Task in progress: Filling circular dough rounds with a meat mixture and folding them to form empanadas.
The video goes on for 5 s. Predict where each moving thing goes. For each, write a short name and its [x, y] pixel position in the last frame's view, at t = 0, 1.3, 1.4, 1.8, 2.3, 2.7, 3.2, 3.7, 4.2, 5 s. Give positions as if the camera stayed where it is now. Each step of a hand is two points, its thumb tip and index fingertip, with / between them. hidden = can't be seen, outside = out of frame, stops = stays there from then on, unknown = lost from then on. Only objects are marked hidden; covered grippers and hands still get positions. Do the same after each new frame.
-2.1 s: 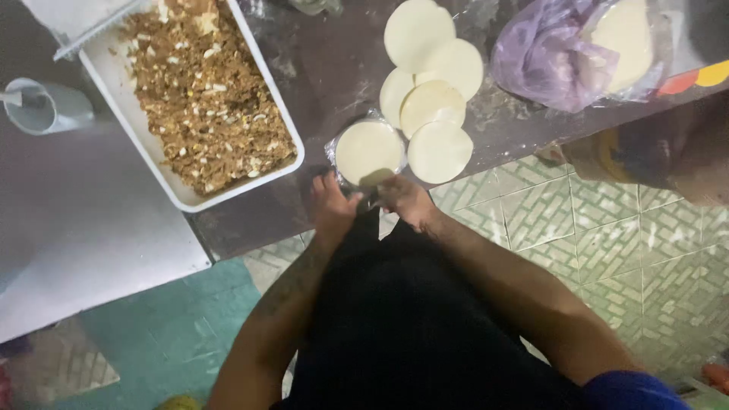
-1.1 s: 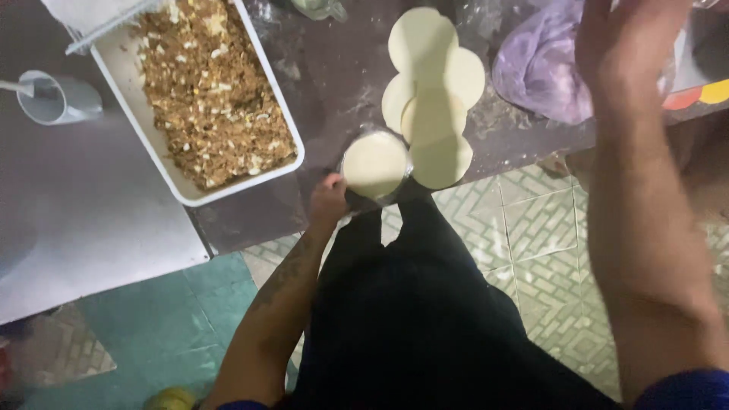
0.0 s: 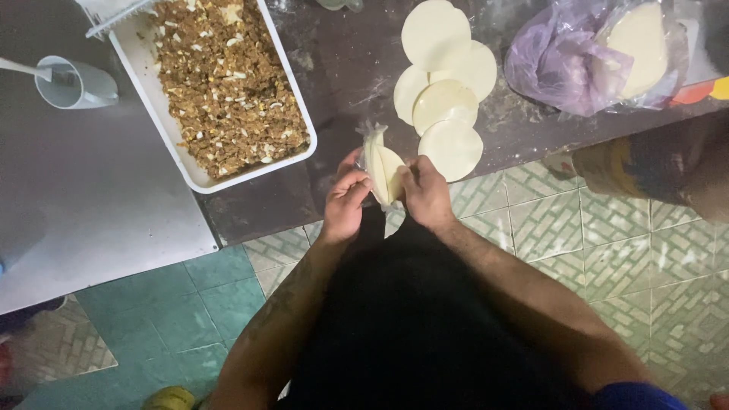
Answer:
stack of dough rounds with plastic separators: [374, 166] [338, 177] [352, 189] [357, 193] [357, 162] [392, 126] [398, 137] [353, 155] [287, 222] [383, 203]
dough round: [391, 174] [414, 95] [406, 93] [406, 93] [406, 93] [406, 93] hidden hidden hidden hidden
dough round: hidden hidden hidden hidden hidden hidden [424, 131] [418, 138] [383, 64] [383, 64]
left hand: [368, 183]/[373, 182] [305, 198]/[312, 159] [324, 205]/[317, 157] [336, 204]/[341, 141] [302, 151]/[336, 138] [363, 139]/[383, 129] [367, 145]/[387, 127] [293, 175]/[306, 143] [220, 240]/[244, 205] [347, 211]/[357, 151]
right hand: [396, 172]/[403, 170] [442, 97]/[444, 78] [425, 115]/[432, 87] [353, 193]/[346, 189] [550, 8]/[555, 5] [385, 138]/[409, 156] [419, 137]/[428, 155] [447, 118]/[453, 102] [408, 93]/[401, 87] [457, 241]/[456, 246]

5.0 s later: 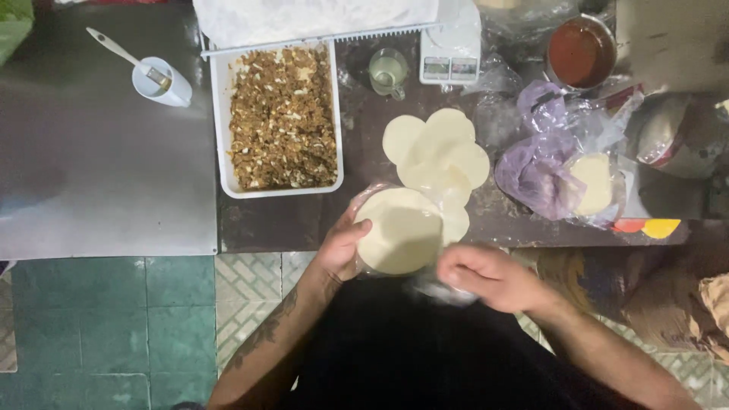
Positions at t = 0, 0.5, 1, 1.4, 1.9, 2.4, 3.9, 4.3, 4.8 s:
stack of dough rounds with plastic separators: [398, 230] [421, 194] [415, 193] [362, 191] [356, 212] [423, 229] [408, 201] [420, 180] [340, 180]
dough round: hidden hidden [432, 205] [404, 210] [411, 191] [427, 180] hidden hidden hidden
dough round: hidden hidden hidden hidden hidden hidden hidden [438, 190] [409, 192]
clear plastic separator sheets: [442, 289] [416, 249] [434, 243] [423, 252] [425, 242] hidden hidden hidden hidden
left hand: [373, 225]/[387, 188] [400, 195]/[415, 186] [396, 189]/[412, 182] [320, 174]/[335, 184] [289, 188]/[318, 185] [408, 229]/[411, 190] [373, 187]/[397, 181] [406, 188]/[417, 164] [281, 180]/[306, 165]
right hand: [448, 272]/[445, 277] [410, 207]/[414, 220] [433, 206]/[430, 214] [418, 210]/[420, 208] [422, 211]/[422, 200] [449, 203]/[448, 192] [456, 242]/[452, 238] [427, 190]/[416, 197] [432, 196]/[421, 202]

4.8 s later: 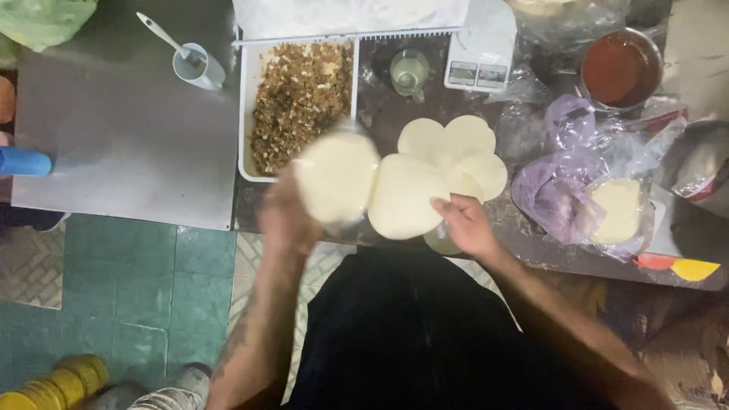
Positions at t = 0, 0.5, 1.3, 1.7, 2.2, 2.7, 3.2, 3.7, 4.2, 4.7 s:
stack of dough rounds with plastic separators: [336, 178] [347, 226] [393, 230] [388, 222] [395, 199] [369, 195] [285, 182] [363, 215] [378, 235] [377, 210]
dough round: [407, 197] [396, 180] stops
dough round: hidden hidden hidden hidden hidden [397, 210] [411, 200] hidden hidden hidden
torn dough round: hidden hidden hidden hidden hidden hidden hidden hidden [411, 224] [506, 212]
clear plastic separator sheets: hidden hidden [449, 269] [398, 249] [397, 250] [419, 255] [426, 245] [435, 238] [445, 229] [456, 220]
left hand: [278, 172]/[306, 160] [308, 210]/[320, 186] [365, 200]/[380, 190] [344, 186]/[375, 187] [382, 209]/[402, 187] [333, 182]/[356, 176] [221, 181]/[247, 165] [327, 202]/[352, 196] [356, 206]/[376, 206] [311, 184]/[341, 183]
right hand: [432, 203]/[422, 208] [412, 202]/[413, 202] [445, 260]/[445, 239] [416, 245]/[414, 242] [388, 205]/[394, 206] [413, 208]/[402, 210] [418, 207]/[420, 209] [371, 195]/[384, 163] [412, 200]/[416, 191] [527, 171]/[511, 164]

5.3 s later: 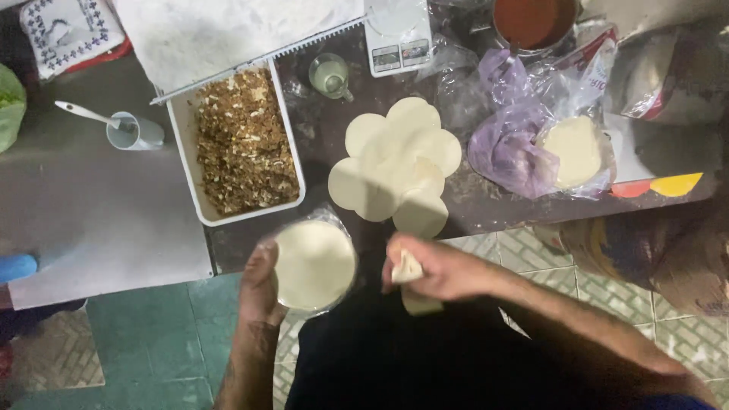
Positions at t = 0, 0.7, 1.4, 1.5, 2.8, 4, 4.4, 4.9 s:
stack of dough rounds with plastic separators: [312, 264] [328, 228] [324, 219] stops
torn dough round: [408, 269] [446, 145] [431, 183] [427, 191] [359, 234] hidden hidden hidden
clear plastic separator sheets: hidden hidden hidden hidden [343, 216] hidden hidden outside
left hand: [268, 247]/[282, 238] [309, 230]/[301, 226] [421, 169]/[439, 175] [415, 175]/[430, 179] [351, 218]/[343, 208] outside outside outside
right hand: [405, 283]/[394, 258] [454, 142]/[450, 124] [434, 180]/[439, 149] [435, 183]/[435, 148] [415, 90]/[421, 82] outside outside outside

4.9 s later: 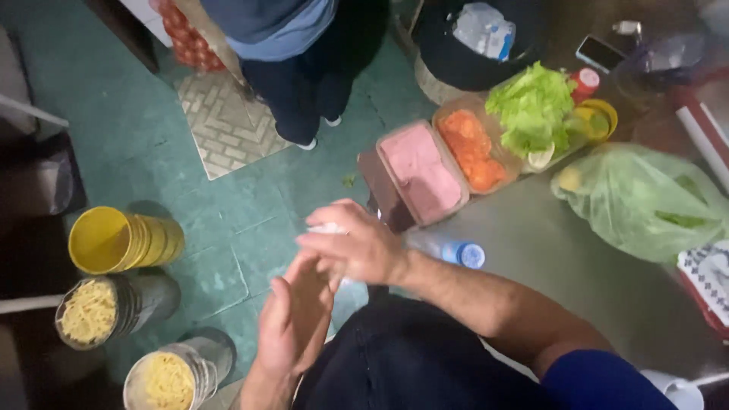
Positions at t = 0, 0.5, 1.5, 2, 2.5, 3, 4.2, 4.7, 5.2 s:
left hand: [271, 275]/[326, 233] [257, 312]/[265, 289] outside outside outside outside outside outside outside
right hand: [314, 257]/[309, 233] outside outside outside outside outside outside outside outside

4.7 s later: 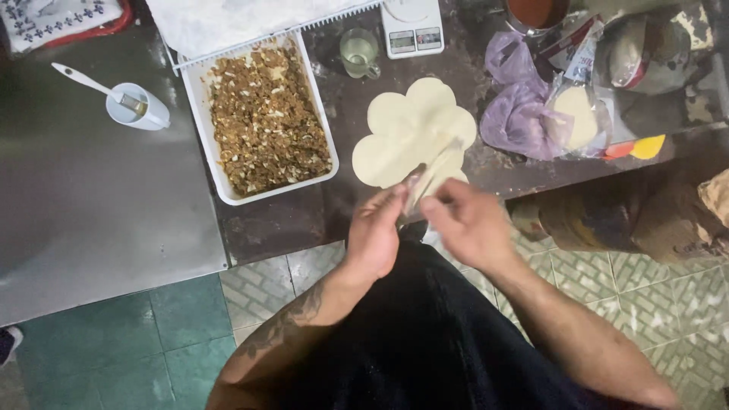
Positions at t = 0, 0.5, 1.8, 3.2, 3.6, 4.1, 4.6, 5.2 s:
stack of dough rounds with plastic separators: [431, 182] [380, 182] [384, 199] [399, 192] [418, 199] [383, 192] [320, 181] [384, 183]
dough round: hidden [396, 191] [468, 151] stops
dough round: hidden hidden hidden hidden hidden [406, 201] [395, 186] hidden
clear plastic separator film: [444, 236] [407, 221] hidden [451, 258] [422, 259] [421, 247] [422, 241] [424, 232]
left hand: [396, 187]/[413, 182] [361, 169]/[381, 165] [348, 194]/[363, 155] [378, 184]/[398, 174] [393, 199]/[418, 191] [352, 180]/[375, 170] [265, 174]/[296, 145] [376, 198]/[366, 156]
right hand: [429, 196]/[444, 191] [405, 187]/[401, 188] [462, 171]/[460, 161] [434, 218]/[428, 223] [415, 201]/[412, 201] [412, 197]/[406, 181] [416, 201]/[423, 199] [429, 171]/[425, 178]

